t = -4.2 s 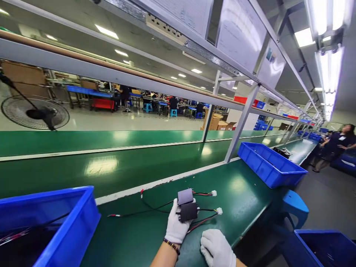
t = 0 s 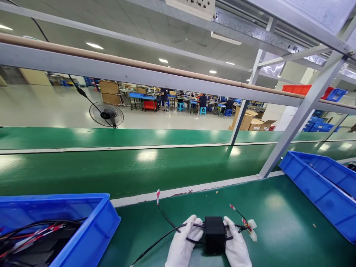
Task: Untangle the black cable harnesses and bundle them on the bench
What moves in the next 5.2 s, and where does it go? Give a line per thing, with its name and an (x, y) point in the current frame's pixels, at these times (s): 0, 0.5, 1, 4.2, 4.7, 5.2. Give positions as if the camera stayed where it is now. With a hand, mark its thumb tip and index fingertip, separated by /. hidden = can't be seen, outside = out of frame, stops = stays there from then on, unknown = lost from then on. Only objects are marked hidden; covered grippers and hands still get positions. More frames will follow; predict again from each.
black module with cable harness: (214, 223) (213, 225) (210, 224) (205, 210) stops
black module with cable harness: (215, 240) (214, 245) (212, 245) (207, 223) (207, 223) hidden
black module with cable harness: hidden hidden hidden outside (27, 135) (202, 232)
black module with cable harness: hidden hidden hidden hidden (22, 157) (212, 241)
left hand: (192, 220)/(194, 215) (191, 220)/(194, 220) (189, 219)/(191, 222) outside (19, 104)/(25, 111) (194, 227)/(189, 211)
right hand: (228, 224)/(226, 217) (222, 227)/(224, 218) (223, 217)/(217, 218) unknown

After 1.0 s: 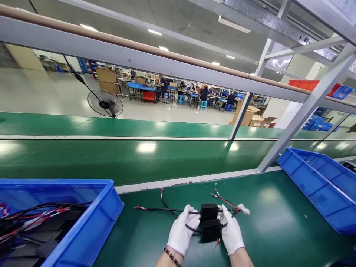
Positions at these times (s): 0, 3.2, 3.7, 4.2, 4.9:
black module with cable harness: (209, 212) (205, 200) stops
black module with cable harness: (211, 231) (207, 212) stops
black module with cable harness: hidden outside (36, 115) (204, 218) (200, 223)
black module with cable harness: hidden hidden (32, 137) (213, 226) (197, 235)
left hand: (190, 207)/(192, 209) outside (26, 81)/(32, 89) (196, 213)/(191, 199) (190, 219)/(192, 206)

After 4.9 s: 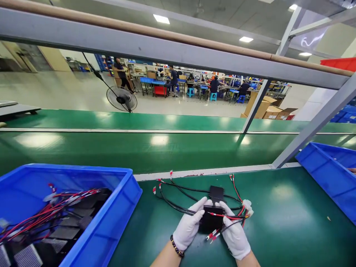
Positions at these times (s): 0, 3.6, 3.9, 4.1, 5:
black module with cable harness: (212, 215) (206, 206) (206, 205) (206, 204) (200, 200)
black module with cable harness: (210, 226) (215, 228) (215, 227) (210, 235) (207, 231)
left hand: (203, 211)/(205, 198) (196, 206)/(199, 194) unknown
right hand: (225, 217)/(221, 203) (252, 206)/(244, 204) (247, 209)/(239, 204) (228, 217)/(222, 209) (215, 234)/(213, 223)

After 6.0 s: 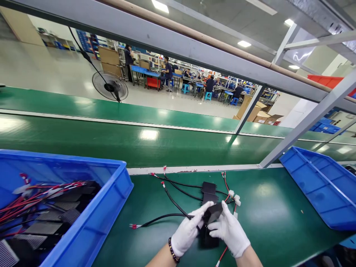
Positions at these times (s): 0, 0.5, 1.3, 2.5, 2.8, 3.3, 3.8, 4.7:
black module with cable harness: (214, 212) (217, 212) (217, 218) (210, 236) (210, 236) (209, 238) (207, 235) (213, 224)
black module with cable harness: (209, 237) (209, 237) (209, 237) (213, 218) (211, 219) (208, 218) (206, 216) (211, 208)
left hand: (203, 213)/(210, 203) (204, 213)/(210, 200) (204, 214)/(210, 202) (184, 199)/(183, 194) (184, 199)/(185, 194) (186, 201)/(182, 194) (183, 199)/(181, 195) (186, 200)/(186, 214)
right hand: (221, 201)/(210, 209) (225, 219)/(226, 198) (225, 230)/(227, 200) unknown

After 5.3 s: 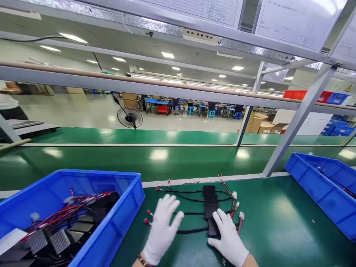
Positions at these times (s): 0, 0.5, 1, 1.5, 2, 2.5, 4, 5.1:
black module with cable harness: (209, 190) (209, 190) (209, 190) (209, 190) (209, 190) (209, 190) (210, 186) (210, 170)
black module with cable harness: (214, 227) (216, 230) (213, 210) (214, 213) (208, 238) (215, 210) (216, 199) (216, 199)
left hand: (179, 214)/(178, 202) (213, 244)/(212, 221) (211, 224)/(210, 202) (211, 224)/(213, 207) (203, 249)/(210, 232) (213, 222)/(212, 203) (211, 186)/(209, 179) (216, 179)/(205, 162)
right hand: (212, 242)/(214, 214) (224, 241)/(218, 219) (238, 207)/(232, 200) (241, 222)/(234, 211) outside (241, 211)/(234, 209) (234, 194)/(226, 190) (218, 159)/(218, 158)

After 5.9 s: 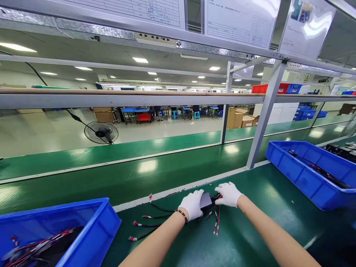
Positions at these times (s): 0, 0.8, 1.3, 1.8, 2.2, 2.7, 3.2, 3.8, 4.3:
left hand: (202, 212)/(203, 194) (199, 212)/(202, 190) (200, 206)/(200, 190) (201, 209)/(201, 192) (200, 207)/(201, 189) (200, 207)/(201, 190) (200, 210)/(202, 192) (197, 214)/(195, 187) (195, 202)/(188, 185)
right hand: (219, 203)/(215, 193) (214, 205)/(209, 195) (213, 204)/(208, 196) (210, 203)/(210, 202) (208, 199)/(212, 201) (211, 202)/(212, 203) unknown

